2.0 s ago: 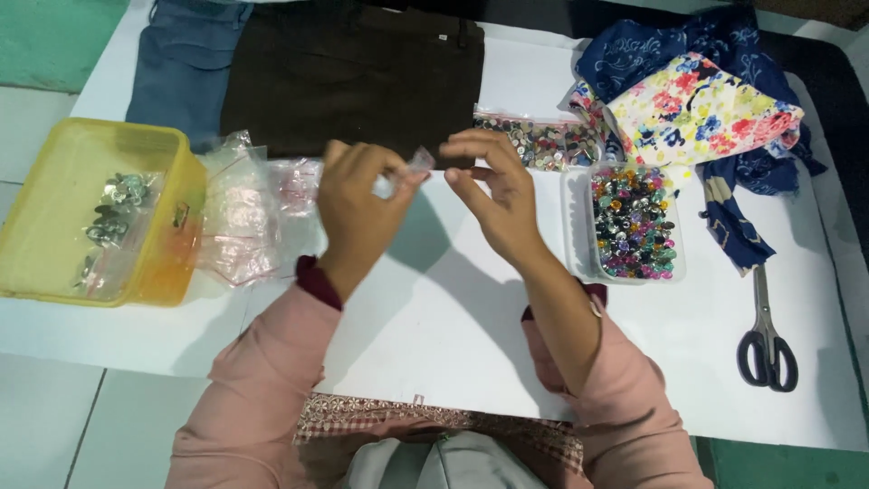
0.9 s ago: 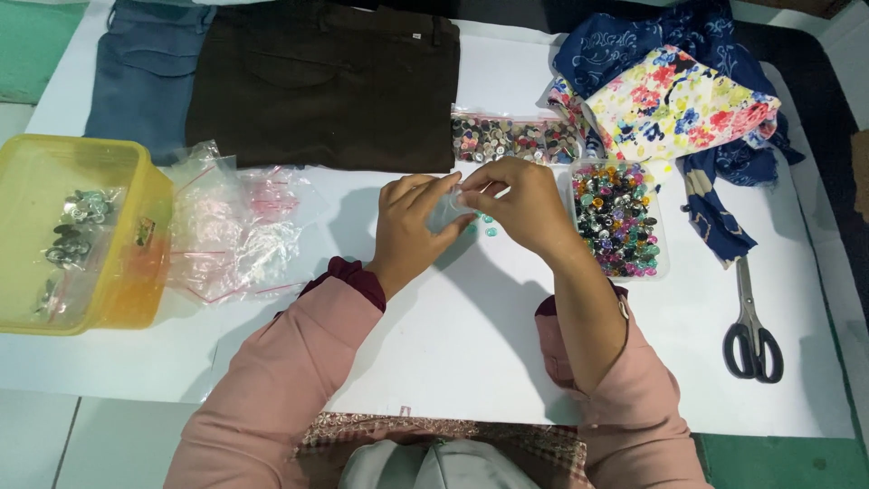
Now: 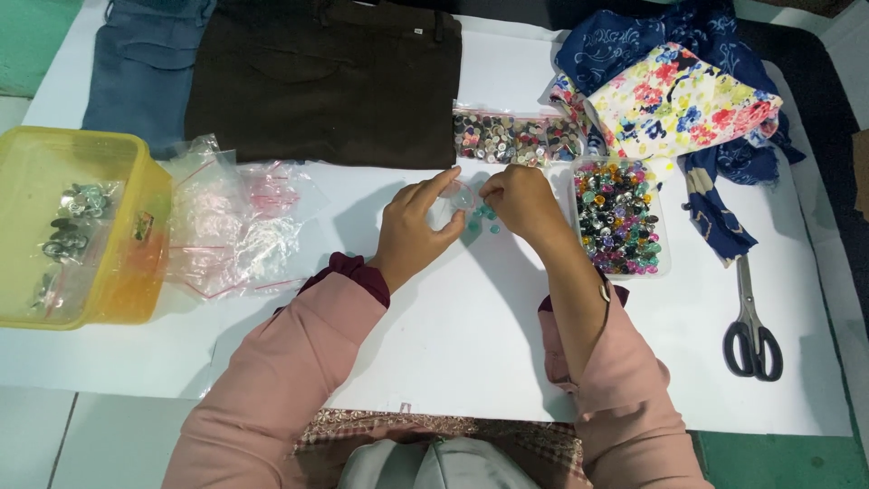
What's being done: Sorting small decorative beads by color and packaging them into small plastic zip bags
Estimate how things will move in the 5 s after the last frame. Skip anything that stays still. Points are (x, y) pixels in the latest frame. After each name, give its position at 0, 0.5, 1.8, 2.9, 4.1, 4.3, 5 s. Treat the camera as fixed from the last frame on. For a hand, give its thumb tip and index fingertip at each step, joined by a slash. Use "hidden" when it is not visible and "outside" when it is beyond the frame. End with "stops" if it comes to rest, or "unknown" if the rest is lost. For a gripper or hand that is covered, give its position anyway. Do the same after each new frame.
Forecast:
right hand: (494, 200)/(483, 195) (497, 199)/(484, 193) (473, 196)/(460, 187) (488, 208)/(479, 204) (460, 190)/(457, 169) (484, 175)/(477, 161) (500, 218)/(492, 209)

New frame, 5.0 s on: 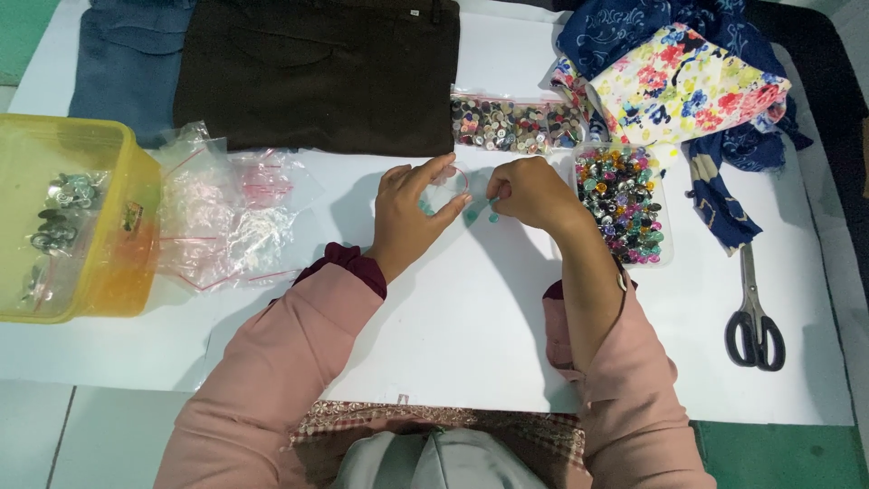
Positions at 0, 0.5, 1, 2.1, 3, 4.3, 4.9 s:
small clear zip bag: (444, 193) (442, 192) (444, 189) (442, 191) (440, 184) outside (10, 262)
teal bead: (493, 217) (493, 217) (493, 217) (479, 156) hidden hidden hidden
teal bead: (493, 204) (466, 177) hidden hidden hidden hidden hidden
left hand: (466, 198)/(452, 155) (466, 200)/(452, 157) (464, 197)/(450, 153) (461, 199)/(450, 153) (452, 186)/(452, 152) outside outside
right hand: (501, 209)/(493, 199) (471, 184)/(471, 162) (499, 200)/(492, 184) (474, 167)/(483, 149) (463, 177)/(459, 169) (26, 273)/(11, 234) (43, 241)/(32, 236)

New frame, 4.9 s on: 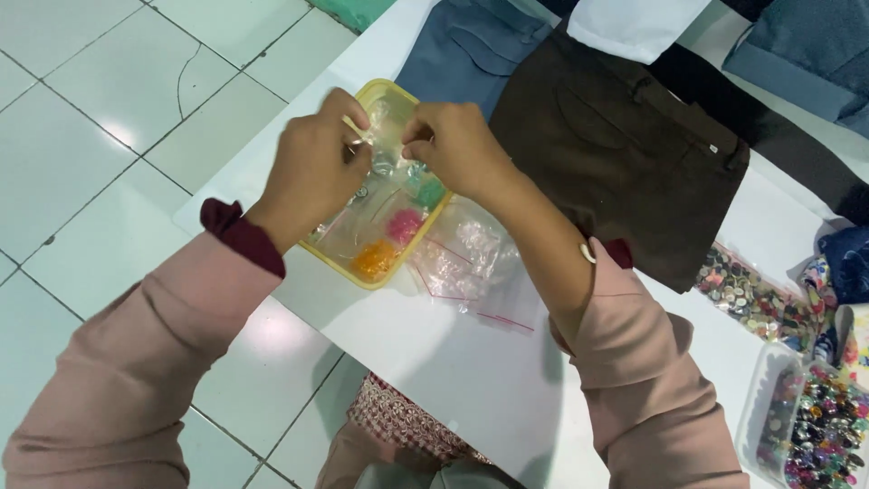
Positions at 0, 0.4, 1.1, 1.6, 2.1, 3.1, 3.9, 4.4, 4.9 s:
small clear zip bag: (401, 160) (399, 182) (410, 176) hidden hidden hidden hidden hidden hidden
left hand: (358, 155)/(358, 124) (386, 181)/(379, 166) (370, 163)/(372, 164) (630, 197)/(656, 185) (815, 371)/(834, 362) (863, 365)/outside outside outside outside
right hand: (412, 154)/(410, 146) (409, 154)/(408, 164) (438, 128)/(425, 141) (683, 252)/(669, 233) outside outside outside outside outside

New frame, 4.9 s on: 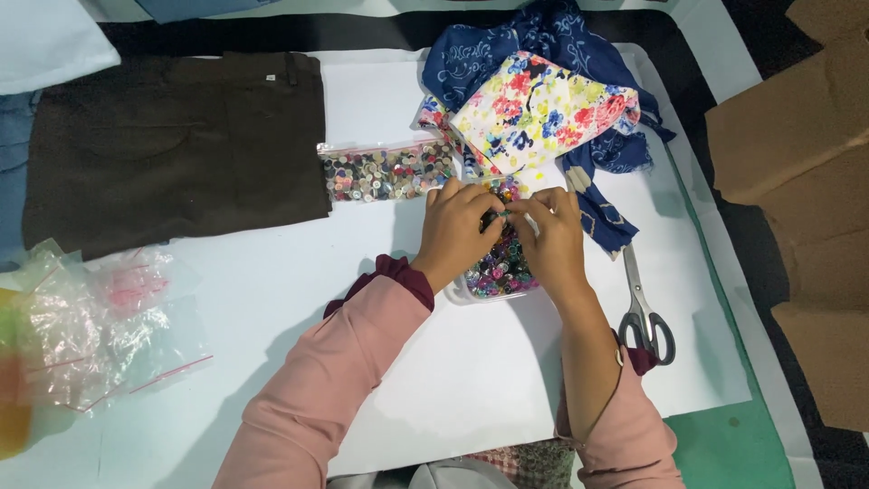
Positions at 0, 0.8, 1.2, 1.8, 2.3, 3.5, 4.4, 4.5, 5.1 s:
teal bead: (502, 215) (361, 263) hidden hidden hidden hidden hidden hidden (346, 269)
teal bead: hidden (369, 283) hidden hidden hidden hidden hidden hidden (343, 291)
teal bead: hidden hidden hidden hidden hidden hidden (411, 259) (409, 260) (341, 280)
left hand: (500, 219)/(500, 211) (357, 269)/(355, 267) (371, 248)/(373, 236) (457, 205)/(452, 201) (455, 207)/(450, 205) (451, 219)/(445, 212) (405, 267)/(404, 260) (401, 269)/(400, 263) (335, 290)/(333, 283)
right hand: (512, 214)/(510, 209) (383, 274)/(386, 270) (446, 217)/(441, 208) (480, 213)/(474, 194) (477, 213)/(483, 201) (484, 203)/(487, 196) (476, 215)/(474, 210) stops

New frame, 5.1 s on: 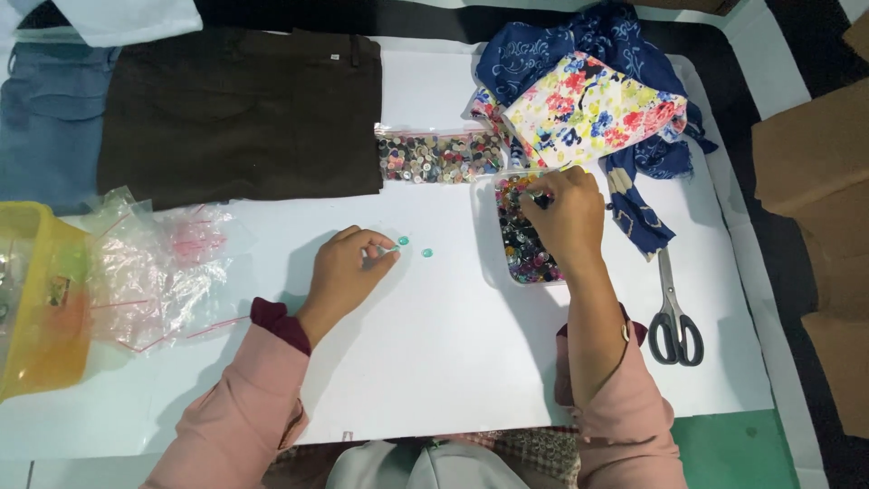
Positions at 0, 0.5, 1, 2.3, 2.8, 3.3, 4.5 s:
teal bead: hidden (437, 258) hidden (426, 239) stops
teal bead: hidden hidden hidden hidden (509, 221) (394, 246) (409, 251)
left hand: (390, 258)/(389, 252) (399, 268)/(400, 262) (398, 261)/(405, 236) (514, 249)/(511, 242) (507, 225)/(504, 219) (388, 248)/(384, 244) (534, 260)/(531, 251)
right hand: (526, 200)/(533, 191) (443, 263)/(439, 254) (429, 253)/(426, 238) (565, 243)/(556, 227) (562, 236)/(565, 221) (436, 258)/(436, 248) (597, 261)/(587, 251)

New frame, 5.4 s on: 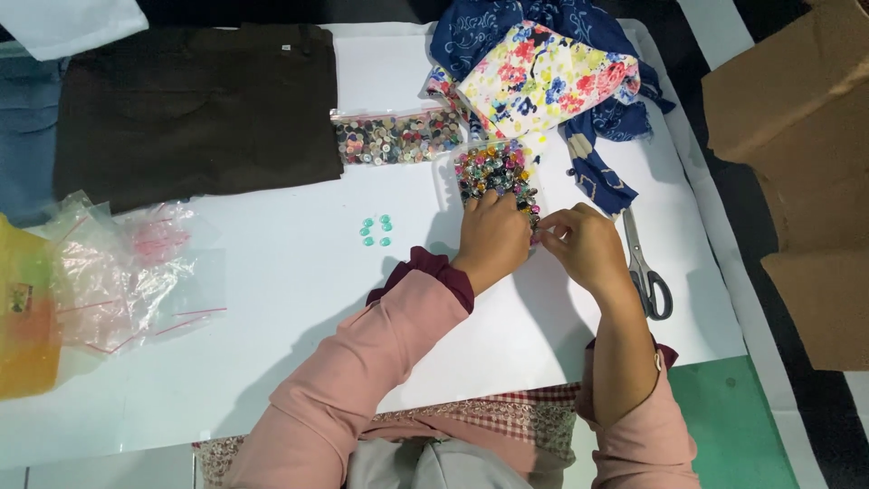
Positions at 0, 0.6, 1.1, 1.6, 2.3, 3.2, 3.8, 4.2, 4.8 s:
small clear zip bag with red seal: (189, 284) (189, 284) (189, 284) (189, 284) (189, 284) (189, 284) (171, 320) (266, 290) (364, 257)
teal bead: hidden hidden hidden (421, 213) (372, 261) (366, 261) (363, 260) hidden hidden
teal bead: hidden hidden (538, 227) (509, 214) (388, 256) (388, 256) (388, 256) (388, 256) hidden
left hand: (524, 230)/(518, 233) (527, 232)/(519, 235) (524, 228)/(519, 223) (419, 220)/(413, 215) (368, 264)/(362, 257) (307, 294)/(307, 276) (181, 351)/(167, 325) (255, 336)/(237, 301) (359, 247)/(359, 242)
right hand: (548, 238)/(542, 229) (549, 239)/(545, 228) (547, 239)/(545, 229) (512, 225)/(513, 211) (395, 256)/(400, 250) (350, 269)/(354, 264) (225, 322)/(221, 316) (305, 284)/(294, 282) (377, 238)/(365, 226)

